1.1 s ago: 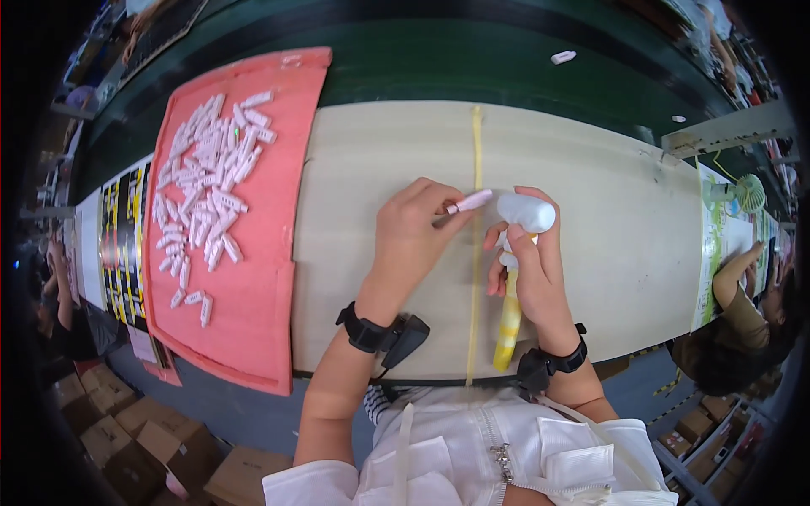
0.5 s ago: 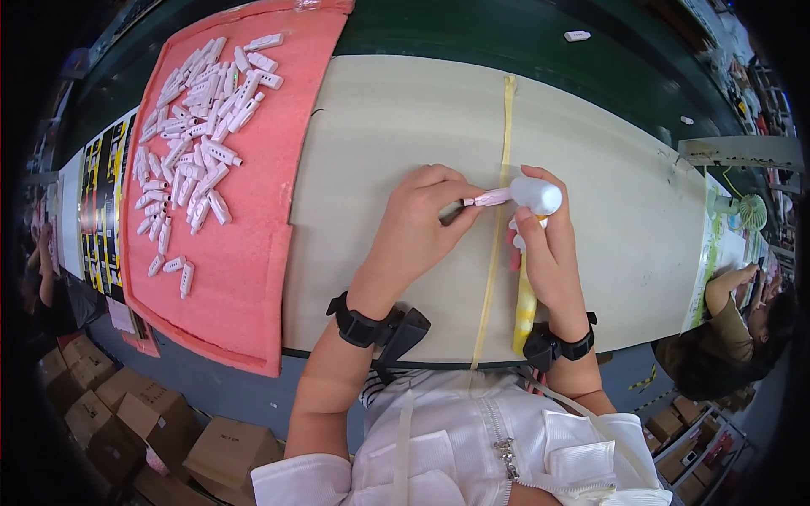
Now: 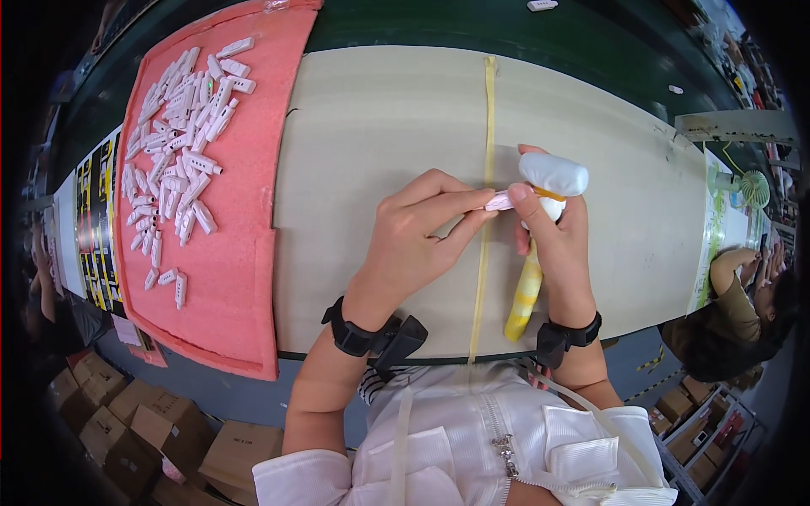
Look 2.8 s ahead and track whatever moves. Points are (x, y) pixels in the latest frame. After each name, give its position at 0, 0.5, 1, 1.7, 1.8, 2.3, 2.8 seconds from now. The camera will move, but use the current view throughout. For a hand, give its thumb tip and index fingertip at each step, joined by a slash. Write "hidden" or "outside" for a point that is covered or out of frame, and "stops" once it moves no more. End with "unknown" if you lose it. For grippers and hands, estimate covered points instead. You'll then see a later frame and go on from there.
yellow-handled mallet with white wrapped head: (538, 234) (537, 231) (534, 233) (524, 233) (522, 234) (528, 233) (510, 250)
small pale pink plastic adapter: (542, 5) (542, 5) (542, 5) (542, 5) (542, 5) (501, 12) (474, 183)
right hand: (512, 183)/(514, 158) (518, 177)/(518, 146) (527, 174)/(518, 148) (511, 179)/(509, 148) (510, 180)/(508, 150) (511, 186)/(514, 151) (490, 207)/(494, 170)

